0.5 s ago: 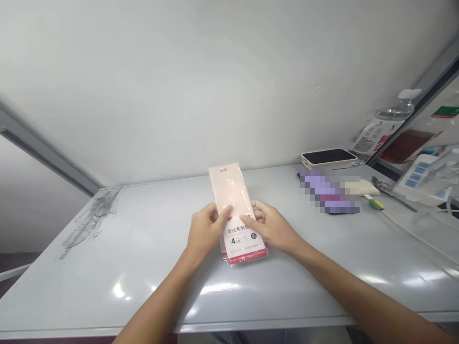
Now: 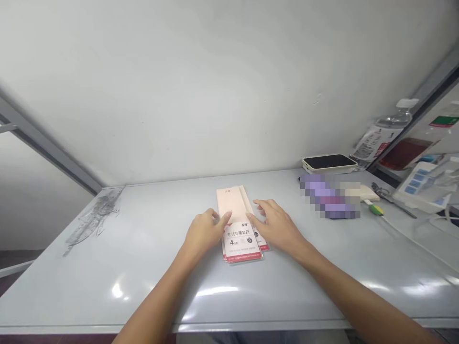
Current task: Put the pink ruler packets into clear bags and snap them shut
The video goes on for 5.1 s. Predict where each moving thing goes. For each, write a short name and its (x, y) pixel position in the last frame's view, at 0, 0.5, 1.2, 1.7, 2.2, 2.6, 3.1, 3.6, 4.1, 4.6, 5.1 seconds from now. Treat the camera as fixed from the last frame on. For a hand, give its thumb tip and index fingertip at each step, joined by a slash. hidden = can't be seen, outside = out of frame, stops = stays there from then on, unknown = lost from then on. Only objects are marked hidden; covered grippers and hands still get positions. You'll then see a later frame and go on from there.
pink ruler packet card: (236, 223) (239, 222) (239, 222) (239, 222) (239, 222) (238, 222) (234, 228) (247, 223) (251, 224) (256, 217) (247, 214)
clear plastic snap bag: (237, 223) (239, 222) (239, 222) (239, 222) (239, 222) (239, 222) (234, 228) (247, 223) (251, 224) (256, 217) (247, 214)
left hand: (230, 214)/(221, 224) (222, 210)/(214, 220) (222, 211)/(210, 226) (225, 211)/(217, 226) (206, 205)/(201, 219) (224, 202)/(211, 214) (223, 211)/(222, 220) (237, 207)/(236, 218) (242, 218)/(241, 228) (242, 214)/(244, 223) (236, 211)/(237, 217)
right hand: (250, 214)/(252, 207) (252, 213)/(253, 206) (252, 216)/(265, 228) (251, 217)/(264, 229) (256, 204)/(270, 217) (255, 195)/(266, 207) (249, 197)/(262, 209) (243, 205)/(241, 212) (248, 208)/(250, 221) (250, 209)/(250, 215) (242, 205)/(236, 205)

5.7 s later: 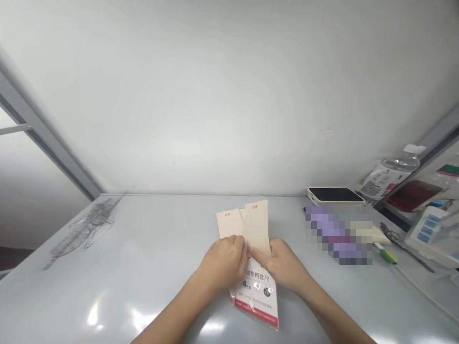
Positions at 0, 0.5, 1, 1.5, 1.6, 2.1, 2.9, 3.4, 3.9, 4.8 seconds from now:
pink ruler packet card: (257, 261) (258, 262) (257, 267) (258, 251) (259, 244) (254, 245) (249, 234) (198, 236) (197, 241) (193, 240)
pink ruler packet card: (230, 227) (230, 227) (230, 227) (230, 227) (230, 227) (230, 227) (230, 227) (230, 227) (230, 227) (258, 245)
clear plastic snap bag: (257, 261) (258, 262) (257, 267) (258, 251) (259, 243) (255, 245) (258, 234) (286, 246) (287, 247) (284, 242)
clear plastic snap bag: (230, 227) (230, 227) (230, 227) (230, 227) (230, 227) (230, 227) (230, 227) (230, 227) (230, 227) (258, 245)
left hand: (242, 247)/(241, 259) (242, 254)/(236, 267) (246, 258)/(238, 268) (240, 238)/(240, 244) (230, 228)/(231, 234) (244, 239)/(248, 226) (235, 222)/(234, 235) (190, 228)/(184, 233) (204, 222)/(196, 225) (247, 238)/(246, 252)
right hand: (250, 249)/(251, 264) (250, 251)/(261, 269) (250, 257)/(266, 270) (252, 240)/(249, 252) (254, 235)/(248, 242) (253, 235)/(246, 230) (261, 228)/(260, 229) (281, 233)/(285, 227) (280, 230)/(290, 228) (252, 238)/(255, 253)

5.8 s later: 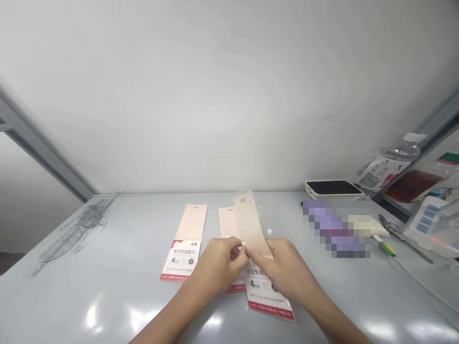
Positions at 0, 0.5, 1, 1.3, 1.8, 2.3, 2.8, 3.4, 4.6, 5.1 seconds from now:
pink ruler packet card: (257, 255) (259, 263) (259, 264) (259, 254) (254, 238) (252, 232) (249, 235) (206, 229) (186, 240) (186, 240)
pink ruler packet card: (228, 226) (228, 226) (228, 226) (228, 226) (228, 226) (228, 226) (228, 226) (228, 226) (248, 240) (260, 246)
clear plastic snap bag: (257, 255) (259, 263) (259, 264) (259, 253) (256, 238) (253, 232) (256, 236) (291, 246) hidden hidden
clear plastic snap bag: (228, 226) (228, 226) (228, 226) (228, 226) (228, 226) (228, 226) (228, 226) (228, 226) (249, 240) (261, 246)
left hand: (242, 251)/(237, 266) (243, 257)/(240, 266) (239, 259)/(241, 267) (243, 243)/(239, 258) (229, 227)/(227, 220) (235, 225)/(239, 236) (234, 224)/(234, 223) (201, 213)/(194, 226) (231, 232)/(228, 245) (242, 243)/(241, 253)
right hand: (249, 248)/(269, 264) (250, 255)/(272, 267) (252, 257)/(271, 267) (249, 249)/(269, 265) (254, 230)/(241, 239) (255, 231)/(242, 235) (254, 229)/(244, 234) (271, 220)/(271, 224) (252, 231)/(253, 232) (252, 239)/(253, 251)

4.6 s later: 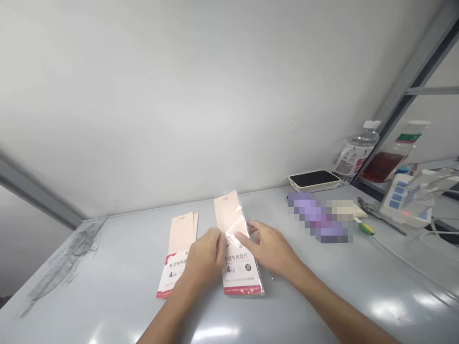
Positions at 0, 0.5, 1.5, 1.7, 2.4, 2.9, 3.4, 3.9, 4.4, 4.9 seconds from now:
pink ruler packet card: (236, 243) (247, 247) (246, 258) (245, 261) (245, 254) (242, 263) (238, 259) (240, 246) (218, 239) (186, 251)
clear plastic snap bag: (237, 243) (247, 247) (246, 258) (245, 261) (245, 254) (242, 263) (239, 259) (241, 246) (252, 237) (277, 243)
left hand: (222, 238)/(221, 250) (232, 247)/(233, 257) (235, 252)/(235, 267) (235, 253)/(233, 266) (233, 247)/(233, 257) (233, 253)/(230, 264) (231, 249)/(230, 258) (220, 233)/(220, 231) (207, 222)/(206, 237) (182, 232)/(174, 245)
right hand: (241, 233)/(244, 234) (240, 241)/(244, 253) (242, 250)/(260, 257) (241, 252)/(260, 258) (241, 245)/(251, 259) (238, 251)/(256, 264) (236, 245)/(246, 261) (240, 233)/(238, 241) (250, 219)/(250, 232) (267, 219)/(276, 219)

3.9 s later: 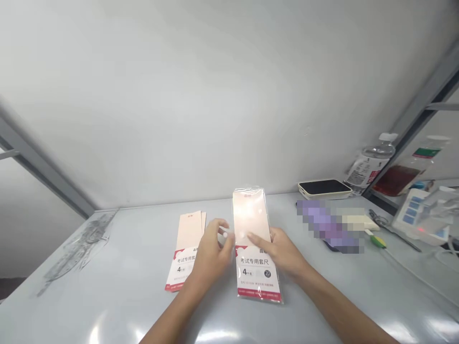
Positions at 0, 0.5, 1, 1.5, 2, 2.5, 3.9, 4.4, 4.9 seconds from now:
pink ruler packet card: (254, 245) (231, 236) (196, 246) (196, 247) (199, 238) (231, 240) (240, 247) (229, 238) (246, 259)
clear plastic snap bag: (255, 245) (265, 237) (285, 246) (287, 247) (283, 245) (266, 224) (260, 240) (271, 255) (260, 245)
left hand: (230, 232)/(229, 230) (218, 220)/(216, 235) (191, 229)/(182, 240) (200, 237)/(183, 242) (204, 227)/(199, 233) (231, 227)/(236, 228) (238, 240)/(241, 233) (229, 237)/(239, 230) (241, 251)/(255, 240)
right hand: (251, 234)/(247, 241) (261, 220)/(259, 234) (275, 223)/(284, 223) (272, 231)/(290, 238) (272, 221)/(284, 229) (265, 223)/(274, 232) (251, 235)/(242, 218) (253, 236)/(248, 225) (252, 248)/(249, 246)

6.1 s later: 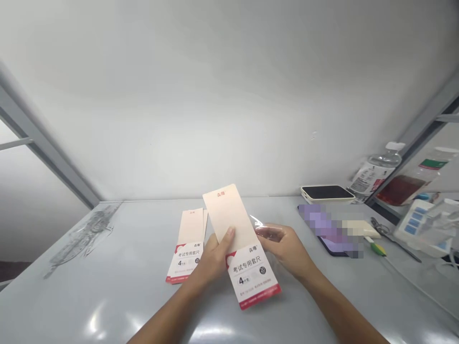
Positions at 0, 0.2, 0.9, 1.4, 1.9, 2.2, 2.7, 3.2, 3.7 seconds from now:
pink ruler packet card: (240, 245) (234, 241) (235, 237) (207, 214) (233, 213) (229, 207) (210, 201) (220, 214) (223, 210)
clear plastic snap bag: (264, 244) (268, 240) (265, 241) (263, 231) (266, 229) (262, 233) (259, 235) (260, 234) (264, 232)
left hand: (234, 228)/(246, 229) (229, 226)/(240, 225) (234, 228)/(225, 249) (209, 212)/(214, 222) (244, 236)/(240, 222) (233, 226)/(237, 224) (223, 222)/(227, 219) (233, 228)/(238, 222) (240, 231)/(248, 227)
right hand: (252, 238)/(249, 236) (253, 237)/(251, 238) (253, 237)/(251, 238) (252, 233)/(249, 233) (254, 230)/(250, 226) (252, 231)/(248, 226) (252, 233)/(245, 226) (252, 232)/(244, 228) (255, 230)/(249, 223)

